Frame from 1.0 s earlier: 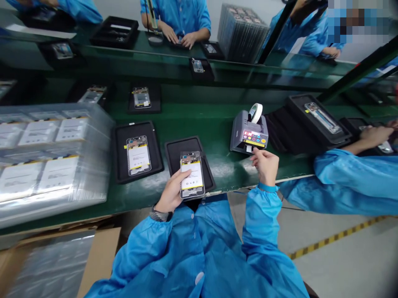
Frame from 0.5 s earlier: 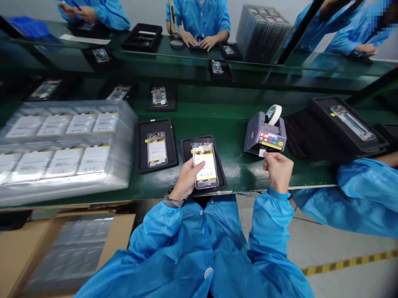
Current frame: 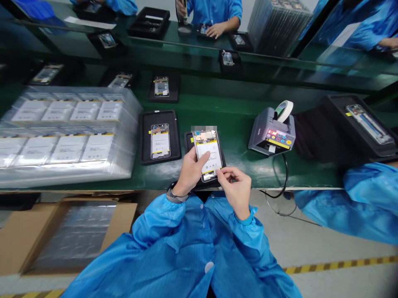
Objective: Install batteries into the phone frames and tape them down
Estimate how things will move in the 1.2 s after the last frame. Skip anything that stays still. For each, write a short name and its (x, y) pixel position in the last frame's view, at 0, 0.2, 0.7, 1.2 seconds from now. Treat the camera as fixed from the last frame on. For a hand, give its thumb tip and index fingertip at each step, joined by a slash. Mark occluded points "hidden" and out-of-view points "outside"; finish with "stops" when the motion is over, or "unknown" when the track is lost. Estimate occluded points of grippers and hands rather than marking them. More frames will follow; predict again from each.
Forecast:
left hand: (212, 152)/(209, 146) (211, 152)/(209, 146) (213, 154)/(212, 148) (211, 184)/(199, 160)
right hand: (218, 169)/(219, 174) (217, 170)/(218, 174) (217, 170)/(224, 167) (213, 160)/(215, 159)

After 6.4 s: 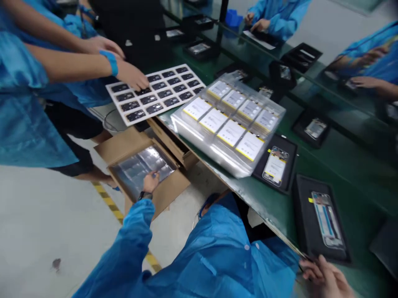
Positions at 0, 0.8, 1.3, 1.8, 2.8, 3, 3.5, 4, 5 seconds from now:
open phone frame: (327, 219) (327, 219) (327, 219) (327, 219) (336, 231) (335, 230) (383, 266) (390, 281) (368, 276)
black foam tray: (321, 219) (348, 231) (360, 241) (366, 244) (376, 244) stops
white battery with yellow edges: (250, 145) (231, 135) (257, 155) (278, 206) (288, 208) (287, 208) (299, 225) (294, 242) (288, 244)
empty clear plastic tray: (143, 170) (327, 257) stops
left hand: (160, 171)/(159, 171) (251, 141)/(242, 144) (313, 180)/(291, 160) (309, 220)/(300, 199) (329, 227)/(319, 224) (331, 226)/(321, 220) (381, 259)/(355, 238) (375, 264)/(358, 254) (358, 256)/(341, 246)
right hand: (314, 256)/(318, 264) (342, 246)/(336, 239) (324, 246)/(319, 248) (322, 246)/(319, 251) (321, 246)/(319, 251) (321, 246)/(318, 252) (382, 260)/(358, 247) (389, 274)/(376, 261) (369, 261)/(357, 254)

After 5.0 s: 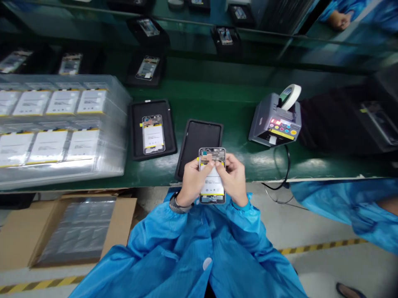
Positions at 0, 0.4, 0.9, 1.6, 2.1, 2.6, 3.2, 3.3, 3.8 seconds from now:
open phone frame: (212, 175) (201, 165) (204, 167) (203, 159) (202, 153) (200, 152) (202, 154) (204, 152) (202, 146)
white battery with yellow edges: (212, 181) (201, 168) (204, 169) (202, 162) (202, 156) (202, 156) (202, 159) (204, 157) (203, 148)
small piece of white tape: (273, 140) (273, 140) (272, 140) (239, 162) (211, 173) (211, 172) (210, 171) (211, 168) hidden
left hand: (215, 163)/(213, 163) (202, 160)/(202, 155) (206, 161)/(204, 155) (206, 153)/(204, 148) (204, 146)/(201, 142) (204, 146)/(201, 141) (206, 146)/(205, 142) (207, 148)/(207, 141) (197, 182)/(191, 161)
right hand: (216, 163)/(216, 161) (281, 141)/(277, 148) (273, 139)/(272, 146) (242, 161)/(242, 165) (211, 172)/(214, 177) (212, 171)/(215, 176) (207, 169)/(215, 163) (208, 164)/(212, 162) (203, 153)/(207, 153)

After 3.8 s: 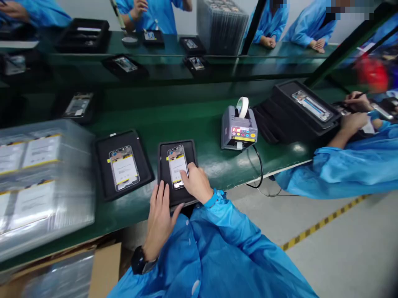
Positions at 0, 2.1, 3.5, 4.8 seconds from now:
open phone frame: (178, 166) (115, 110) stops
black foam tray: (178, 172) (99, 114) stops
open phone frame: (310, 105) (199, 171) (191, 172) (191, 191)
black foam tray: (307, 107) (193, 173) (181, 168) (181, 168)
white battery with yellow edges: (178, 169) (115, 112) stops
white battery with yellow edges: hidden hidden (191, 175) (190, 199)
right hand: (182, 172)/(187, 171) (215, 191)/(221, 198) (203, 176)/(204, 176) (200, 182)/(199, 180)

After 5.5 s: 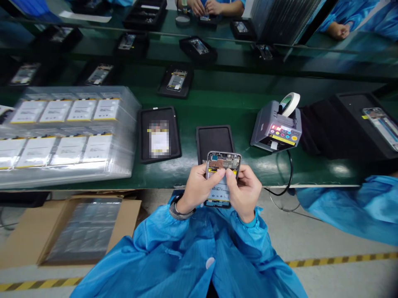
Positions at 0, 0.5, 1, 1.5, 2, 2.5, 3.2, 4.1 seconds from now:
open phone frame: (221, 179) (224, 181) (218, 177) (213, 172) (210, 170) (214, 167) (211, 161) (217, 156)
white battery with yellow edges: (220, 185) (222, 188) (218, 181) (214, 176) (211, 174) (215, 170) (212, 165) (217, 158)
small piece of white tape: (274, 145) (274, 145) (274, 145) (275, 146) (274, 146) (238, 168) (222, 179) hidden
left hand: (225, 171)/(225, 172) (228, 173)/(227, 176) (223, 163)/(221, 167) (217, 159)/(215, 162) (216, 159)/(213, 160) (218, 165)/(215, 158) (217, 160)/(213, 152) (209, 180)/(201, 157)
right hand: (227, 172)/(228, 173) (229, 174)/(231, 177) (252, 158)/(249, 164) (276, 146)/(275, 151) (276, 147)/(276, 151) (245, 170)/(245, 170) (222, 177)/(224, 181) (217, 164)/(222, 161)

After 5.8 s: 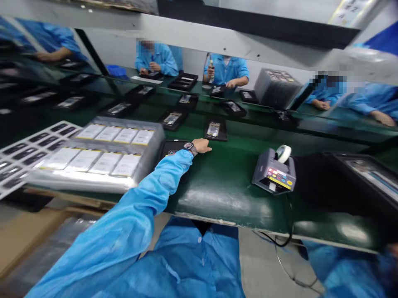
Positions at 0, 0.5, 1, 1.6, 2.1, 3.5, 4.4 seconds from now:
open phone frame: (374, 174) (281, 179) (214, 182) (214, 182) (214, 182) (225, 204) (229, 205)
black foam tray: (369, 176) (285, 185) (218, 192) (211, 189) (212, 190) (217, 182) (217, 182)
white battery with yellow edges: (84, 160) (84, 160) (90, 157) (206, 184) (213, 187) (223, 210) (226, 212)
left hand: (213, 149)/(209, 146) (96, 151)/(86, 160) (88, 158)/(78, 166) (207, 180)/(201, 173) (213, 187)/(206, 181) (229, 199)/(227, 198) (229, 215)/(230, 199)

